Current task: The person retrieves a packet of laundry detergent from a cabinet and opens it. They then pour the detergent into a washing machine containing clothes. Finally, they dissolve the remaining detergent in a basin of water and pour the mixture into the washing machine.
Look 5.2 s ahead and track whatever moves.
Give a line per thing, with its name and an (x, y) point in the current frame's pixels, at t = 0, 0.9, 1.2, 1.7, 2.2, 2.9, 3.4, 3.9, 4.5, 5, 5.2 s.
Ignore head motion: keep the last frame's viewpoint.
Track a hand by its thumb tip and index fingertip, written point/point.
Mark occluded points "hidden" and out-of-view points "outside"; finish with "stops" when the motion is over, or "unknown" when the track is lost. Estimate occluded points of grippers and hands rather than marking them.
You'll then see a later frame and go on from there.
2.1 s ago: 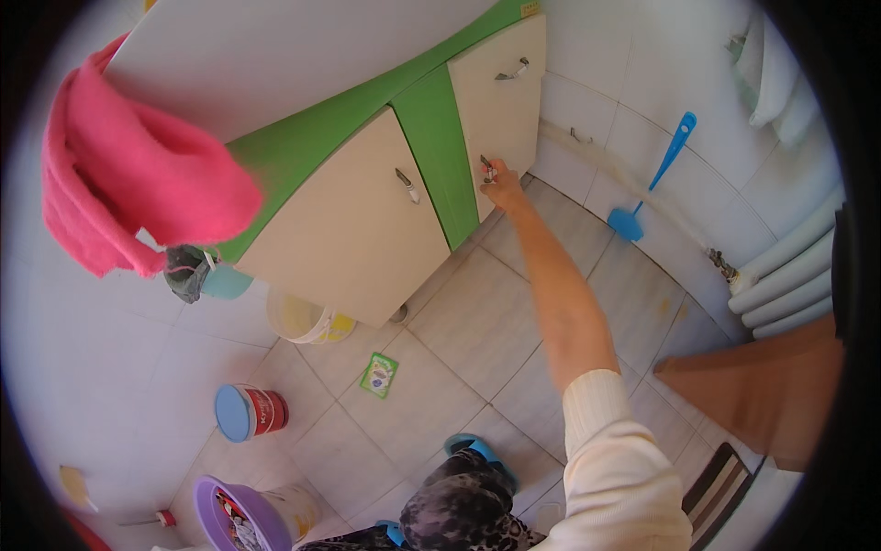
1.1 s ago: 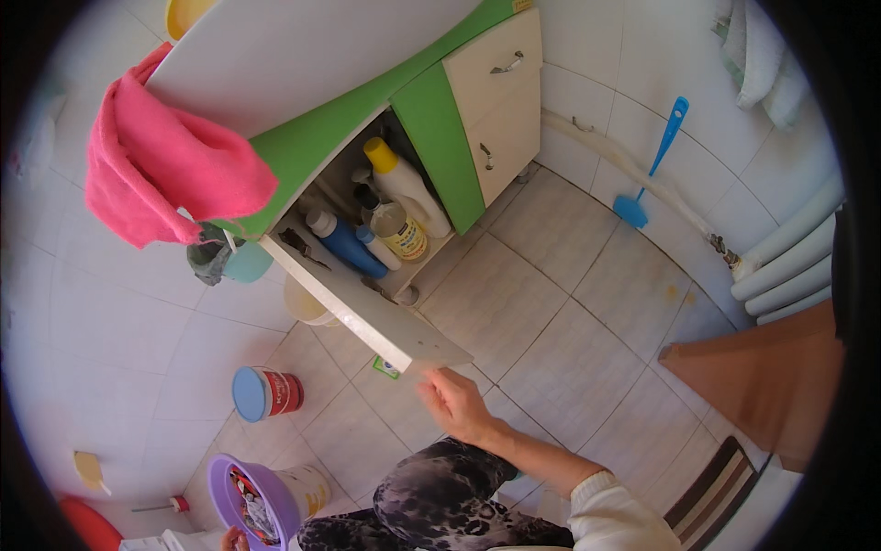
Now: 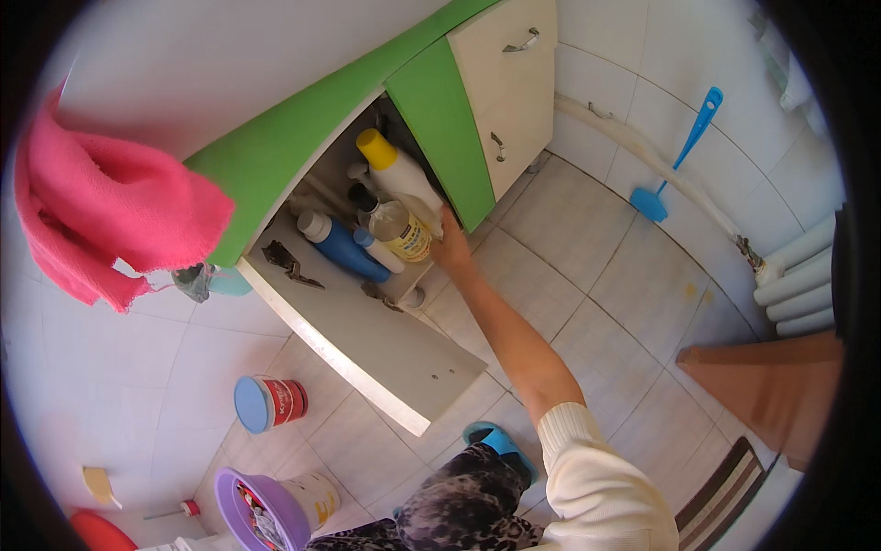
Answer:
large cream cabinet door: (369, 337) (369, 337) (369, 337) (369, 337) (369, 337) (369, 337) (369, 337) (369, 337) (389, 229) (376, 200) (336, 231)
clear bottle with black cap and yellow label: (398, 229) (441, 240) (426, 245) (385, 224) (390, 222) (390, 222) (390, 222) hidden hidden hidden hidden
green detergent packet: hidden hidden hidden hidden hidden hidden (428, 198) outside outside outside outside
left hand: outside outside outside outside outside outside outside/(301, 549) (330, 543)/(273, 519) outside outside outside
right hand: (435, 242)/(441, 210) (463, 207)/(470, 218) (429, 215)/(442, 223) (384, 218)/(389, 196) (419, 211)/(416, 209) (410, 191)/(406, 208) (460, 209)/(450, 195) outside (399, 180)/(405, 176) (379, 196)/(386, 172) (329, 322)/(327, 308)

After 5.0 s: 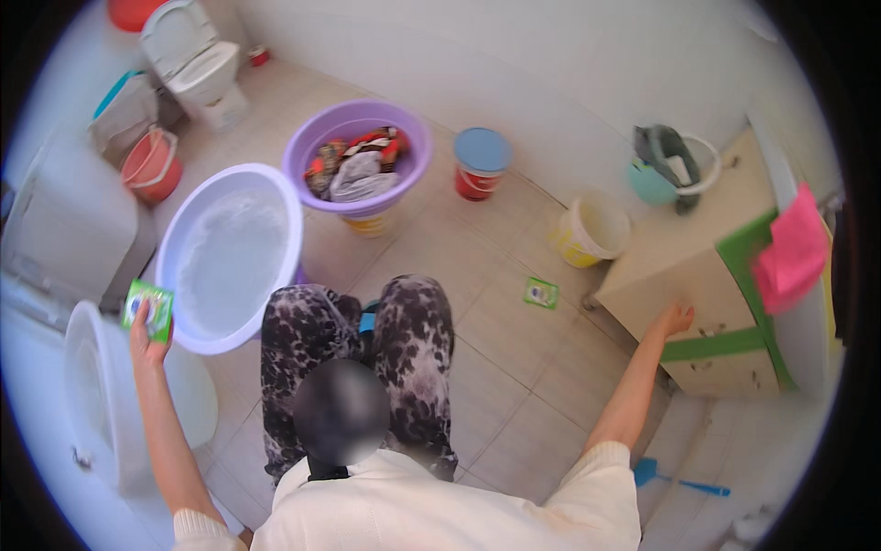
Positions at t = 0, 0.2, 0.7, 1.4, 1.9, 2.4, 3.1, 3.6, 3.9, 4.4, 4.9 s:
large cream cabinet door: (677, 303) (664, 272) stops
green detergent packet: (149, 311) (169, 244) (227, 226) (252, 238) (251, 239) (256, 239) (249, 241) (288, 249) (287, 244) (285, 251) (287, 252)
left hand: (150, 295)/(153, 289) (168, 241)/(167, 234) (232, 219)/(227, 211) (254, 231)/(254, 229) (254, 231)/(257, 227) (258, 231)/(263, 225) (252, 230)/(254, 228) (292, 242)/(294, 239) (276, 231)/(281, 232) stops
right hand: (674, 300)/(688, 304) (585, 257)/(593, 252) (312, 197)/(309, 192) (318, 262)/(322, 257) (283, 234)/(273, 228) (267, 217)/(268, 222) (274, 237)/(270, 236) (273, 225)/(278, 228) (279, 219)/(281, 222) (278, 228)/(280, 229) (278, 226)/(278, 228)

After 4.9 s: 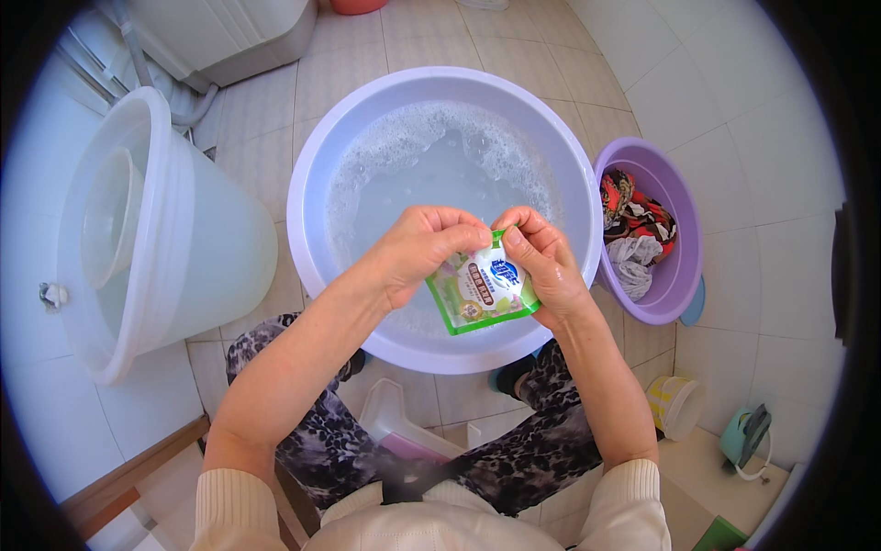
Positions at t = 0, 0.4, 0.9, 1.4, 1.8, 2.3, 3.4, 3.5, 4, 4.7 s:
green detergent packet: (483, 282) (480, 298) (481, 307) (482, 289) (466, 234) (482, 246) (719, 240) (731, 238) (719, 252) (692, 251)
light grey patterned garment: (633, 263) (633, 263) (633, 263) (633, 263) (633, 263) (633, 263) (636, 262) (651, 250) (692, 217) (658, 245)
left hand: (485, 239)/(486, 241) (492, 257)/(488, 259) (493, 265)/(492, 266) (494, 269)/(485, 269) (466, 222)/(463, 219) (468, 212)/(470, 217) (638, 227)/(633, 220) (651, 214)/(640, 215) (678, 183)/(686, 181) (662, 239)/(664, 224)
right hand: (506, 233)/(498, 230) (500, 265)/(503, 253) (501, 276)/(509, 269) (511, 256)/(515, 248) (484, 282)/(484, 270) (511, 234)/(508, 232) (733, 252)/(732, 252) (745, 252)/(742, 253) (734, 260)/(729, 258) (715, 253)/(708, 251)

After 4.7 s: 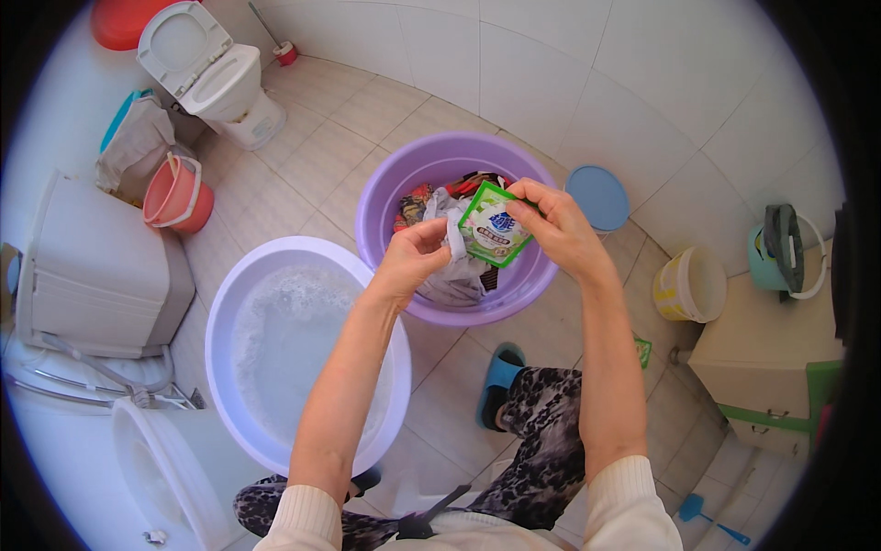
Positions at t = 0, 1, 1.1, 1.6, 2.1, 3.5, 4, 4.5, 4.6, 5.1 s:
green detergent packet: (496, 225) (393, 192) (383, 183) (411, 210) (446, 260) hidden hidden (453, 236) (453, 237) (456, 245)
light grey patterned garment: (452, 262) (425, 262) (429, 264) (462, 250) (457, 271) (449, 267) (458, 270) (428, 266) (429, 267) (420, 262)
left hand: (458, 247)/(461, 223) (376, 225)/(373, 213) (364, 220)/(362, 209) (390, 236)/(389, 228) (408, 269)/(414, 254) (443, 258)/(441, 260) (444, 259)/(447, 256) (421, 251)/(403, 226) (423, 248)/(404, 224) (385, 215)/(390, 220)
right hand: (509, 207)/(504, 212) (465, 269)/(470, 264) (473, 235)/(475, 233) (535, 191)/(533, 170) (488, 212)/(478, 204) (462, 251)/(467, 247) (472, 236)/(461, 242) (479, 239)/(478, 238) (479, 243)/(480, 241) (481, 247)/(482, 242)

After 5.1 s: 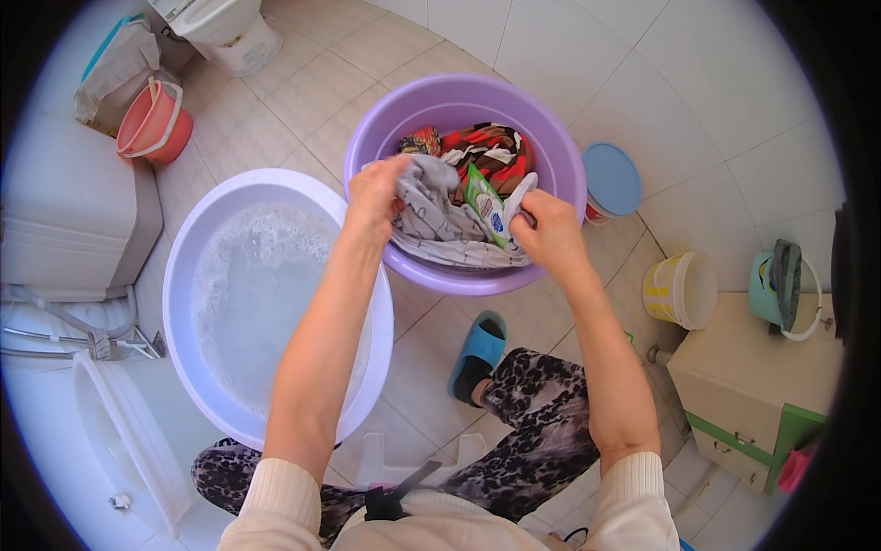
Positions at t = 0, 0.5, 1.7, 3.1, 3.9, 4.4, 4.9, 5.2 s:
green detergent packet: (486, 207) hidden (493, 225) (450, 202) (430, 195) (432, 194) (323, 130) (310, 239)
light grey patterned garment: (440, 220) (445, 216) (470, 215) (457, 227) (428, 194) (437, 209) (448, 186) (448, 186)
left hand: (401, 158)/(404, 164) (470, 219)/(490, 199) (454, 227)/(461, 220) (400, 215)/(396, 208) (405, 216)/(392, 202) (394, 213)/(391, 205) (254, 387)/(229, 359) (198, 361)/(182, 347)
right hand: (516, 214)/(517, 209) (508, 224)/(507, 220) (541, 161)/(529, 170) (512, 187)/(492, 178) (403, 295)/(376, 264) (457, 196)/(442, 176) (385, 96)/(385, 93) (322, 175)/(320, 163)

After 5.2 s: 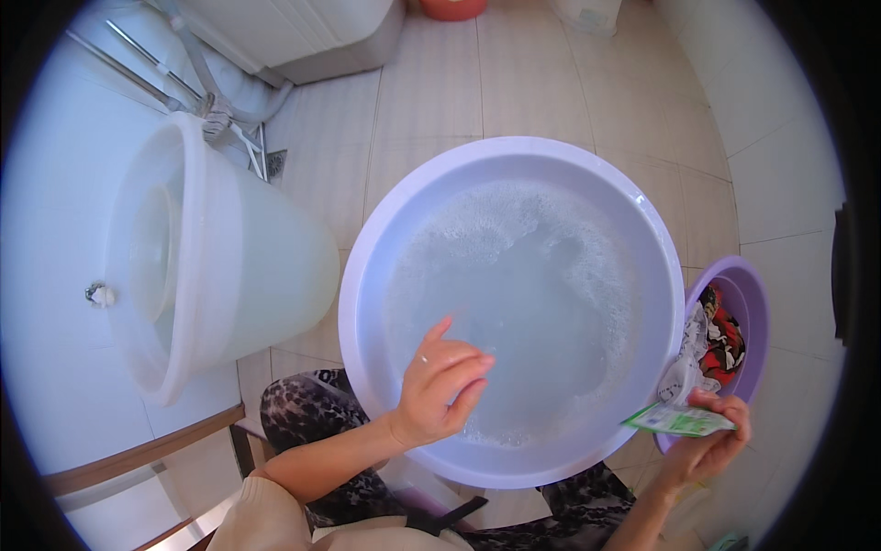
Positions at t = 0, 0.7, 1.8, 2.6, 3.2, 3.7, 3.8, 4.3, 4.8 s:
green detergent packet: (679, 420) (222, 514) hidden hidden hidden hidden hidden hidden hidden
left hand: (483, 377)/(490, 362) (288, 431)/(244, 370) unknown

